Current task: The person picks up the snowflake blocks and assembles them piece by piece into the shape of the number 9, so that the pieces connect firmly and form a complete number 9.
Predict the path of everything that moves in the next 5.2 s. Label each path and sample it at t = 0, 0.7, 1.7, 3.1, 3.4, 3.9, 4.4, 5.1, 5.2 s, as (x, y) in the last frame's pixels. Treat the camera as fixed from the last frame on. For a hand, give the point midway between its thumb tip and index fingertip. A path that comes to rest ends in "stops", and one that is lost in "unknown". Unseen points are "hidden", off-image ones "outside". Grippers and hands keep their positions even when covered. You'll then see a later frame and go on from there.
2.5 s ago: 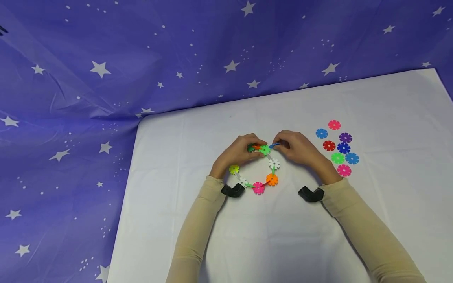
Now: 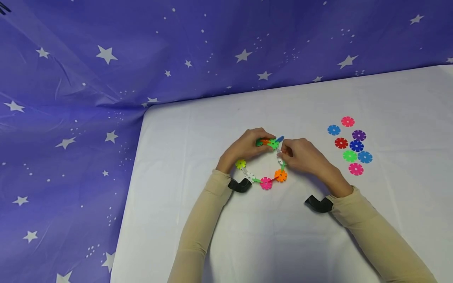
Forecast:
left hand: (274, 144) (272, 144) (273, 144) (254, 145) (251, 159) (246, 154) (261, 144) (283, 150) (279, 149)
right hand: (281, 156) (280, 155) (280, 152) (280, 151) (280, 152) (280, 156) (337, 129) stops

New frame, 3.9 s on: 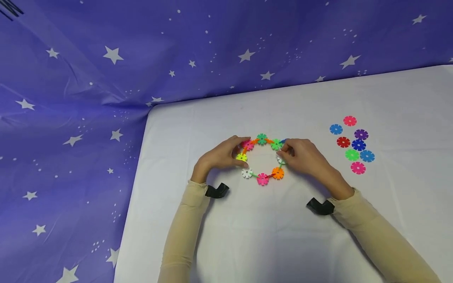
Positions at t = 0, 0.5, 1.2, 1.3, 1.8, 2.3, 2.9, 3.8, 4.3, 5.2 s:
multicolored snowflake block ring: (262, 160) (265, 159) (262, 159) (260, 158) (242, 152) (241, 151) stops
light blue snowflake block: (283, 141) (289, 143) (285, 141) (282, 140) (264, 137) (263, 138) (264, 138) stops
light blue snowflake block: (335, 129) (335, 129) (338, 128) (337, 129) (322, 126) (280, 133) (273, 137) (270, 140) stops
pink snowflake block: (350, 120) (350, 120) (350, 120) (350, 120) (350, 120) (350, 120) (350, 120) (350, 120) (350, 120) (323, 120)
left hand: (248, 153) (264, 143) (285, 149) (281, 148) (263, 144) (265, 139) (263, 139) (264, 140) (264, 140) (270, 143)
right hand: (282, 155) (339, 128) (337, 130) (336, 130) (320, 128) (278, 133) (270, 137) (268, 139) (335, 118) (323, 122)

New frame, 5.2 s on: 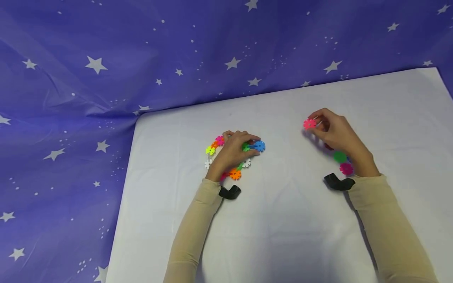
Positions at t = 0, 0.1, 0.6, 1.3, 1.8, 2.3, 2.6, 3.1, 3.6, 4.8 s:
pink snowflake block: (309, 124) (292, 130) (271, 144) (270, 146) (270, 145) (268, 145) stops
right hand: (309, 125) (294, 130) (270, 145) (268, 147) (268, 147) (269, 144) (269, 144) (269, 146) (267, 145) (331, 139)

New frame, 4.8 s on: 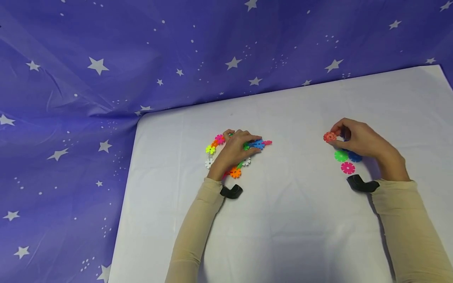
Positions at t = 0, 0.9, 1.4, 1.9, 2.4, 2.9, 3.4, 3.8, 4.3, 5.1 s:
red snowflake block: (330, 138) (277, 140) (274, 141) (273, 142) (272, 142) (272, 142) (274, 143) (274, 142) stops
purple snowflake block: (344, 133) (344, 133) (344, 133) (344, 133) (344, 133) (344, 133) (344, 133) (347, 134) (293, 136) (276, 146)
left hand: (261, 145) (264, 142) (264, 144) (264, 143) (264, 143) (262, 144) (269, 143) stops
right hand: (333, 138) (279, 138) (275, 140) (274, 139) (272, 139) (294, 128) (348, 131) (348, 133) (298, 135) (280, 146)

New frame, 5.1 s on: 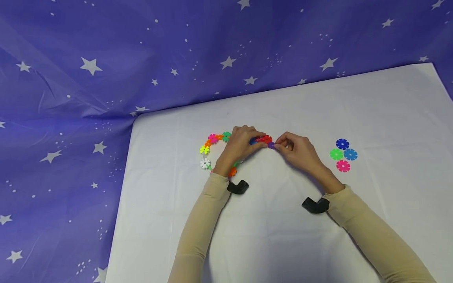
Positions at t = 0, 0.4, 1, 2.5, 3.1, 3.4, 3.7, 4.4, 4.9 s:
dark blue snowflake block: (343, 144) (343, 144) (343, 144) (343, 144) (343, 144) (343, 144) (341, 144) (293, 142) (280, 147)
right hand: (276, 145) (280, 145) (278, 145) (275, 143) (341, 133) (347, 142) (344, 144) (295, 138) (280, 146)

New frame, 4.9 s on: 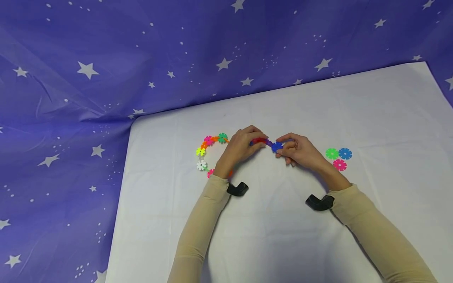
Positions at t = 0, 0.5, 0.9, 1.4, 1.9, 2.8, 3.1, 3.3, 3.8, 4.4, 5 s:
green snowflake block: (332, 153) (332, 153) (332, 153) (332, 153) (332, 153) (314, 150) (288, 151) (284, 151) (285, 152) (282, 153) (281, 153)
left hand: (266, 142) (265, 140) (266, 141) (264, 139) (264, 140) (265, 142) (271, 145) (273, 147) (275, 151) stops
right hand: (277, 146) (275, 146) (274, 147) (274, 148) (321, 145) (317, 152) (292, 153) (287, 154) (287, 154) (286, 156) (284, 157)

